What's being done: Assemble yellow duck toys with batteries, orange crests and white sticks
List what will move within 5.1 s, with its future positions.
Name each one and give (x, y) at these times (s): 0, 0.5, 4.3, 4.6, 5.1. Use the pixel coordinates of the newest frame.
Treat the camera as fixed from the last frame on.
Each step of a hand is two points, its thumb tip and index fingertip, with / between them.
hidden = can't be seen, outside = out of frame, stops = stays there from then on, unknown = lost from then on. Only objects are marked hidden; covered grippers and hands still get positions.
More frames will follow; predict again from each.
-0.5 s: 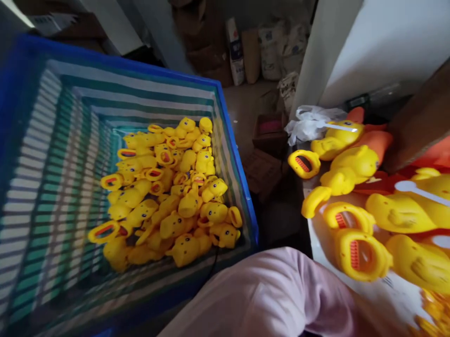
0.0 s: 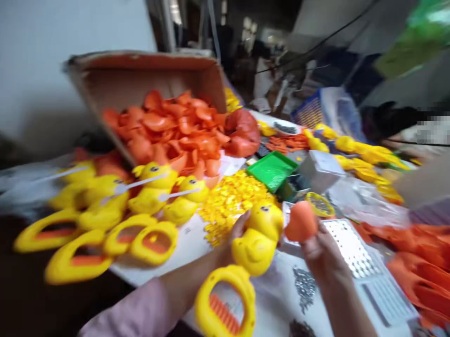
yellow duck toy: (252, 253) (266, 245) (259, 295) (269, 313) (262, 330)
orange plastic crest: (301, 223) (288, 255) (326, 316) outside outside
orange plastic crest: hidden hidden (421, 308) (321, 299) (310, 304)
left hand: (252, 211)/(281, 221) (255, 221)/(284, 231) (269, 261)/(298, 283) (290, 290)/(299, 307) (293, 325)/(303, 293)
right hand: (320, 230)/(312, 215) (280, 278)/(295, 234) (399, 277)/(370, 268) (311, 282)/(308, 266) (307, 287)/(315, 289)

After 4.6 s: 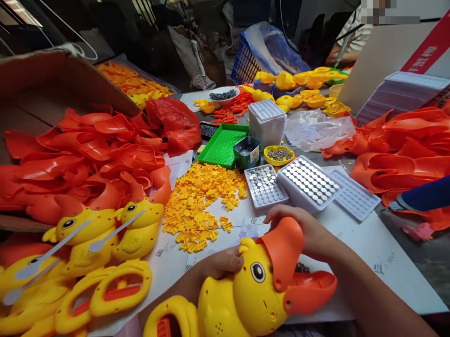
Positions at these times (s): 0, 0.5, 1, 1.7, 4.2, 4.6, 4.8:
yellow duck toy: (229, 301) (234, 315) (240, 308) (256, 288) hidden hidden (238, 272)
orange plastic crest: (309, 292) (309, 285) hidden hidden hidden hidden (256, 200)
orange plastic crest: (283, 251) (283, 256) (281, 252) (278, 244) hidden hidden (233, 197)
white plastic stick: hidden hidden hidden hidden hidden (284, 212) (299, 216)
left hand: (245, 266)/(264, 272) (256, 295)/(277, 249) (263, 318)/(272, 241) (267, 332)/(258, 247) unknown
right hand: (273, 240)/(266, 228) (279, 242)/(283, 240) (278, 271)/(268, 242) (276, 253)/(277, 245) (269, 255)/(270, 265) (276, 221)/(278, 219) (273, 223)/(277, 221)

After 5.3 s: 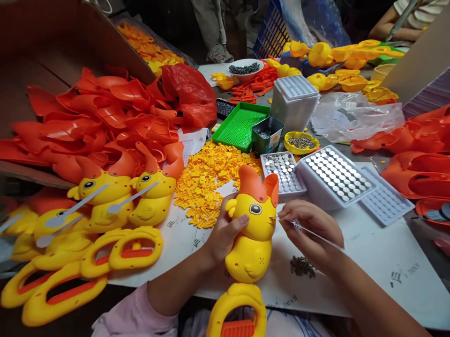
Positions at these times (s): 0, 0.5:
white plastic stick: (320, 237) (323, 256)

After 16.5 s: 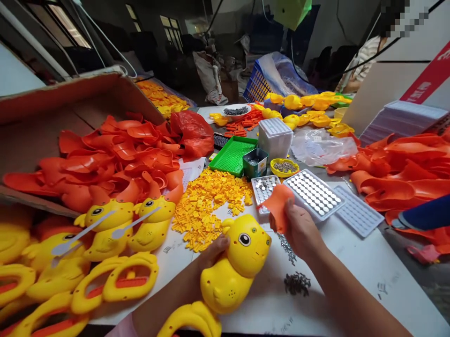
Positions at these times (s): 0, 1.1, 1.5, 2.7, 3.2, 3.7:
yellow duck toy: hidden (243, 293) (240, 287) (192, 269) (206, 239) (188, 260)
orange plastic crest: (278, 206) (270, 223) (267, 216) (222, 199) (215, 191) (199, 192)
right hand: (282, 202)/(275, 222) (263, 223)/(267, 209) (259, 215)/(261, 201) (213, 158)/(212, 163) (166, 173)/(171, 171) (181, 150)/(192, 153)

